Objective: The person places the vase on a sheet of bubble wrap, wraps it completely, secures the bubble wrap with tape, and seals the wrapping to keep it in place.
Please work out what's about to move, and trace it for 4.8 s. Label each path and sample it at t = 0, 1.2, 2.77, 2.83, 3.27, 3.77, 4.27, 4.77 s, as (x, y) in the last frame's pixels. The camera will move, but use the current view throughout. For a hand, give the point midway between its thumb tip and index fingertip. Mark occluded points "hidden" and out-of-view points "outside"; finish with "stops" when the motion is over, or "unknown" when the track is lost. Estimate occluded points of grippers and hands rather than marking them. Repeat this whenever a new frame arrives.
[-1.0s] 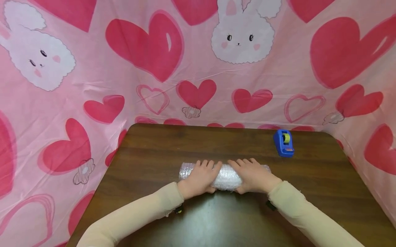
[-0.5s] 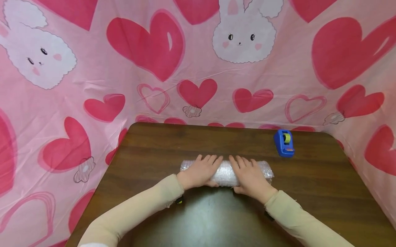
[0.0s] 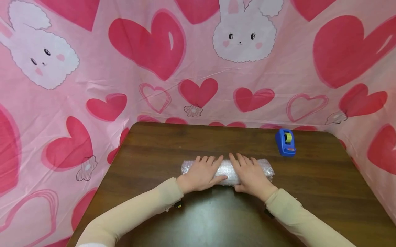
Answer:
right hand: (232, 173) (292, 142) (296, 152) (296, 153) (295, 157) (301, 157) (294, 157) (299, 151)

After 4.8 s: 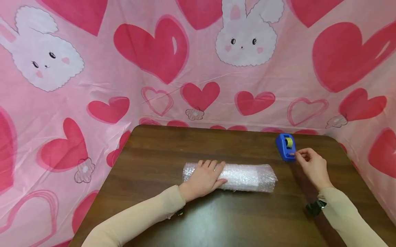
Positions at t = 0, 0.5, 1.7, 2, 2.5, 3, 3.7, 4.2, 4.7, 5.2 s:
strip of clear tape: hidden hidden hidden hidden (291, 154) (292, 156) (291, 159) (281, 160) (262, 155) (235, 154)
left hand: (226, 173) (226, 173) (226, 173) (226, 173) (226, 173) (226, 173) (225, 173) (226, 170) (226, 168) (226, 163)
right hand: (300, 154) (301, 148) (298, 155) (299, 155) (297, 156) (299, 159) (294, 164) (285, 157) (265, 150) (240, 146)

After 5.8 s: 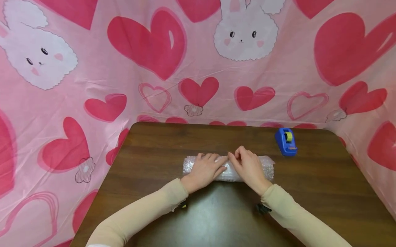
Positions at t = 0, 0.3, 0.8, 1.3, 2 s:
right hand: (233, 158) (231, 161) (231, 176) (230, 182) unknown

